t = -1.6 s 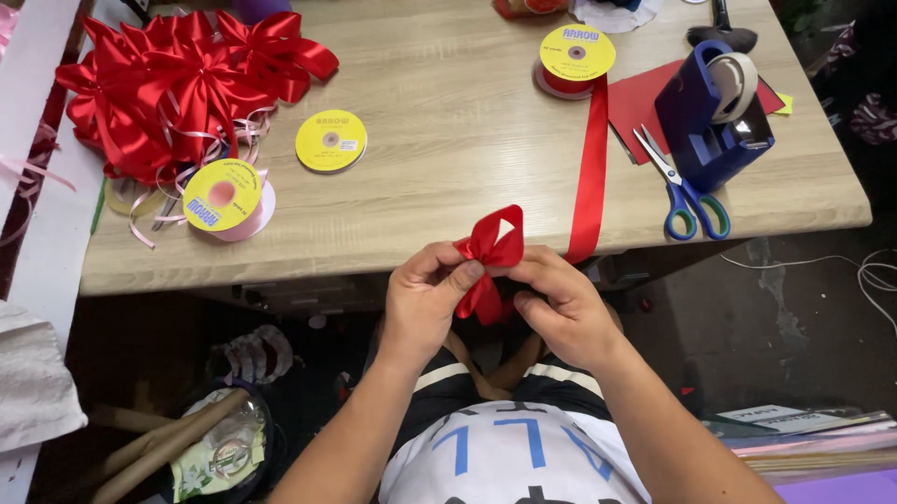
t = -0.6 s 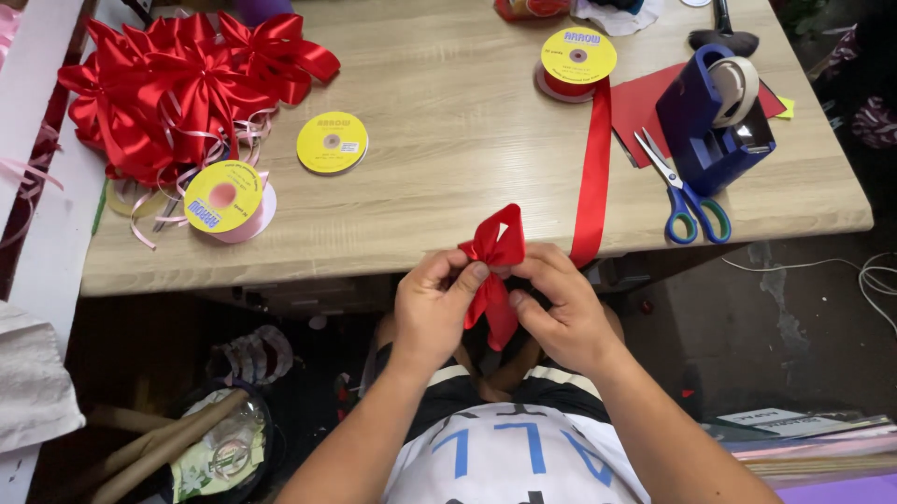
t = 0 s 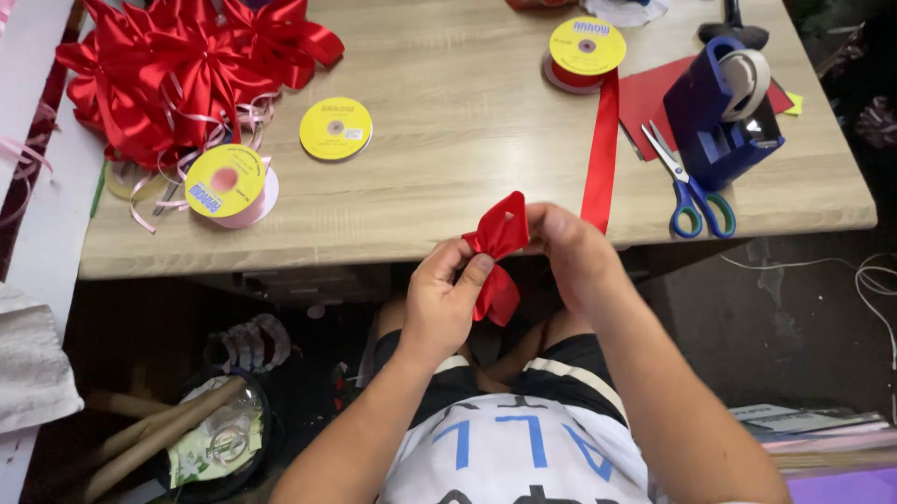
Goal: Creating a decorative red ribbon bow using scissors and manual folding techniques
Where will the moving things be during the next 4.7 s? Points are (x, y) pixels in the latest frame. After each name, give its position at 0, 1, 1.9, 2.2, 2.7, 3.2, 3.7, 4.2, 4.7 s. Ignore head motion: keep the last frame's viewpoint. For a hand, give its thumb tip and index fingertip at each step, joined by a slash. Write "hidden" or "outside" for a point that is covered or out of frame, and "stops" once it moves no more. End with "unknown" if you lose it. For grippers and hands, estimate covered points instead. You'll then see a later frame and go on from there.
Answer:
left hand: (487, 256)/(489, 262) (469, 250)/(481, 255) (478, 249)/(490, 257) (467, 233)/(476, 236) (411, 205)/(419, 205) (459, 239)/(474, 236) (469, 244)/(479, 246) (469, 238)/(475, 242) (471, 231)/(476, 239)
right hand: (543, 221)/(509, 222) (488, 254)/(495, 249) (523, 223)/(491, 214) (506, 277)/(495, 262) (533, 313)/(526, 300) (528, 258)/(513, 245) (510, 240)/(523, 246) (497, 247)/(501, 235) (501, 263)/(502, 251)

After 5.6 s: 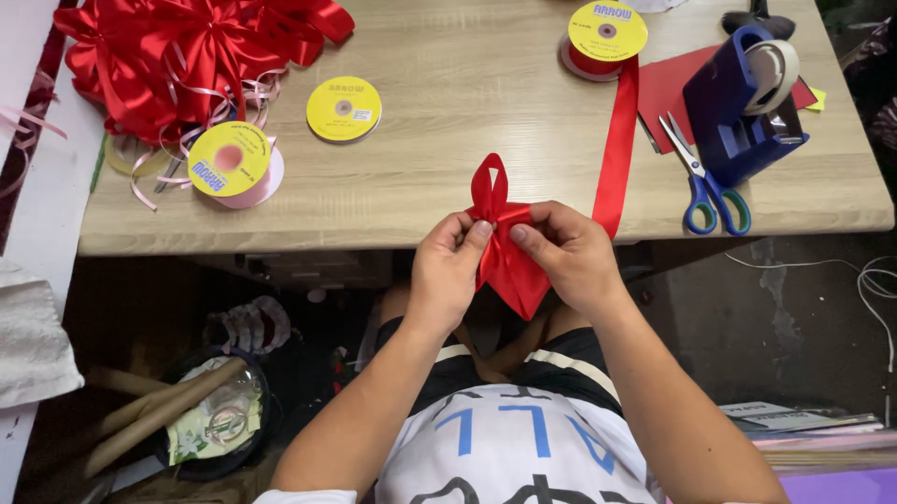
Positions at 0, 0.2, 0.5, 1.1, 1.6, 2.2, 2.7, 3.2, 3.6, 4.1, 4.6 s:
right hand: (509, 229)/(512, 226) (511, 236)/(522, 227) (506, 235)/(516, 229) (507, 229)/(510, 224) (506, 227)/(508, 221) (503, 228)/(513, 230) (510, 258)/(510, 240) (523, 268)/(519, 260) (520, 234)/(523, 227) (509, 239)/(525, 244) (512, 237)/(517, 233)

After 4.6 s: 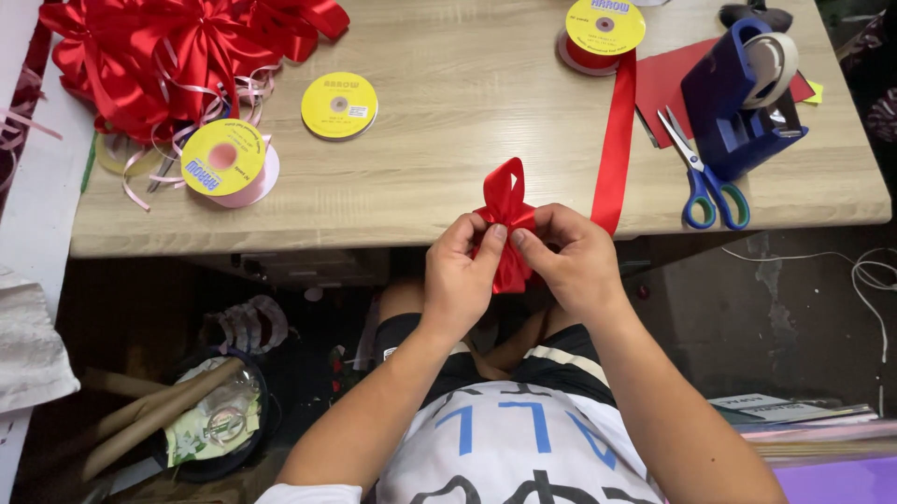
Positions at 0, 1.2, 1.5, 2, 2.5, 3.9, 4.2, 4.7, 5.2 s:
left hand: (500, 227)/(498, 238) (508, 234)/(504, 241) (513, 239)/(504, 244) (511, 240)/(502, 246) (513, 242)/(506, 248) (509, 240)/(502, 248) (511, 240)/(505, 252) (513, 240)/(502, 247) (490, 231)/(494, 240)
right hand: (512, 234)/(516, 230) (522, 242)/(529, 238) (520, 243)/(529, 239) (520, 246)/(539, 242) (518, 249)/(534, 242) (523, 246)/(538, 240) (522, 245)/(534, 243) (521, 244)/(531, 241) (524, 282)/(507, 242)

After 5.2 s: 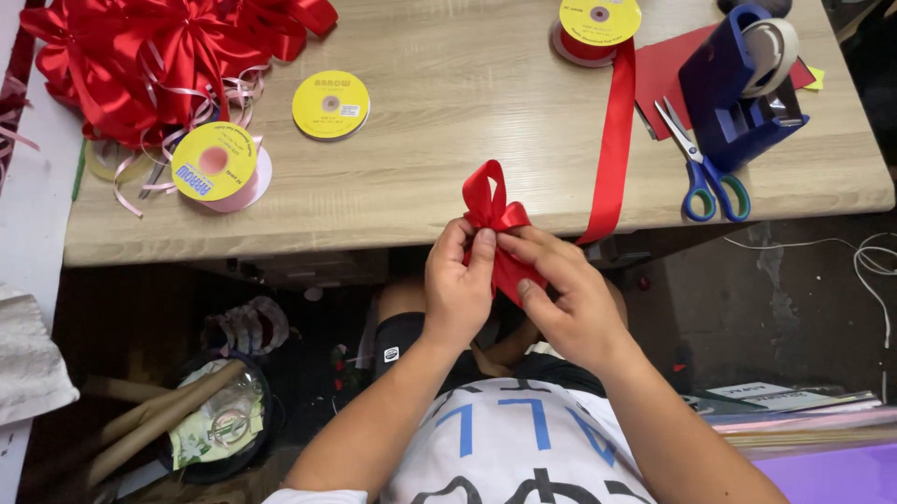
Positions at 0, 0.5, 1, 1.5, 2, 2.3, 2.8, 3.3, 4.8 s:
left hand: (487, 230)/(490, 238) (501, 241)/(491, 249) (505, 242)/(494, 248) (474, 220)/(479, 224) (483, 231)/(487, 238) (494, 255)/(495, 258) (476, 254)/(471, 249) (484, 256)/(481, 256) (441, 241)/(453, 232)
right hand: (522, 281)/(504, 240) (528, 282)/(507, 244) (537, 289)/(512, 245) (545, 270)/(532, 246) (566, 291)/(534, 268) (534, 262)/(512, 233) (511, 296)/(514, 275) (502, 243)/(501, 235) (497, 173)/(515, 180)

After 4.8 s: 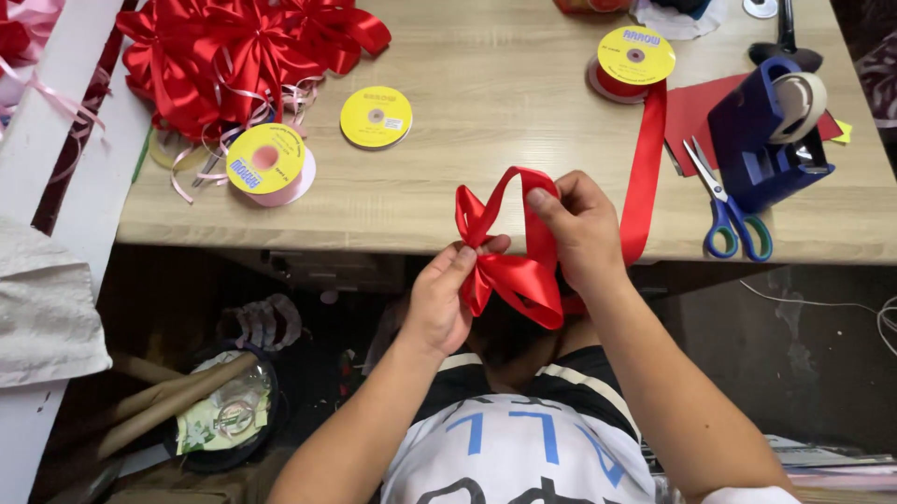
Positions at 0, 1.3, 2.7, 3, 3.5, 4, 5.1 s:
left hand: (474, 250)/(485, 244) (485, 238)/(485, 244) (498, 247)/(491, 255) (490, 244)/(481, 248) (499, 248)/(489, 254) (511, 254)/(505, 261) (516, 257)/(508, 262)
right hand: (532, 193)/(548, 201) (508, 242)/(510, 237) (508, 256)/(512, 238) (509, 254)/(512, 242) (512, 260)/(512, 240) (518, 264)/(530, 244) (526, 271)/(531, 255)

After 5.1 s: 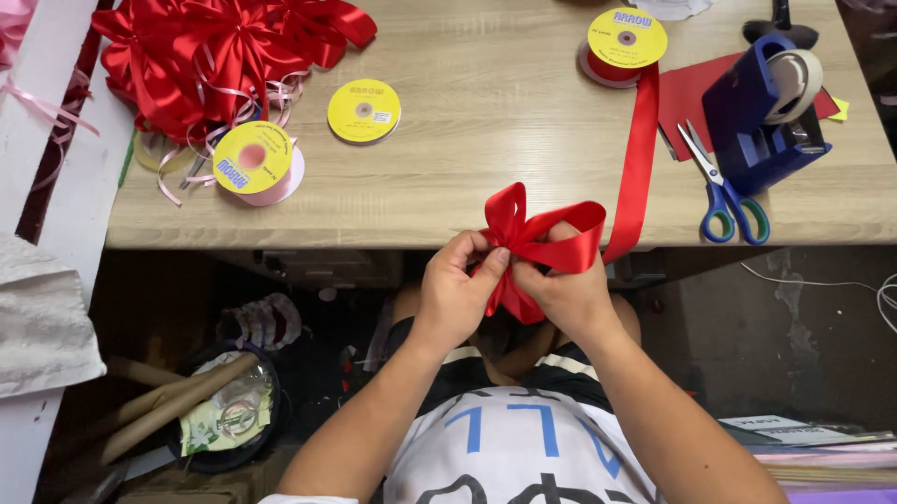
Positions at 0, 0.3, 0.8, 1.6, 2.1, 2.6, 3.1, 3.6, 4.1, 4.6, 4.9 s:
left hand: (507, 251)/(499, 256) (505, 249)/(506, 257) (501, 244)/(501, 256) (506, 247)/(498, 257) (506, 252)/(499, 264) (507, 250)/(497, 258) (484, 237)/(490, 248) (496, 251)/(488, 263) (505, 250)/(497, 259) stops
right hand: (518, 265)/(523, 248) (512, 269)/(525, 248) (508, 263)/(521, 242) (513, 260)/(522, 249) (519, 255)/(528, 246) (526, 266)/(520, 245) (512, 289)/(505, 255) (517, 292)/(511, 256) (522, 304)/(514, 265) (604, 219)/(563, 249) (527, 320)/(532, 311)

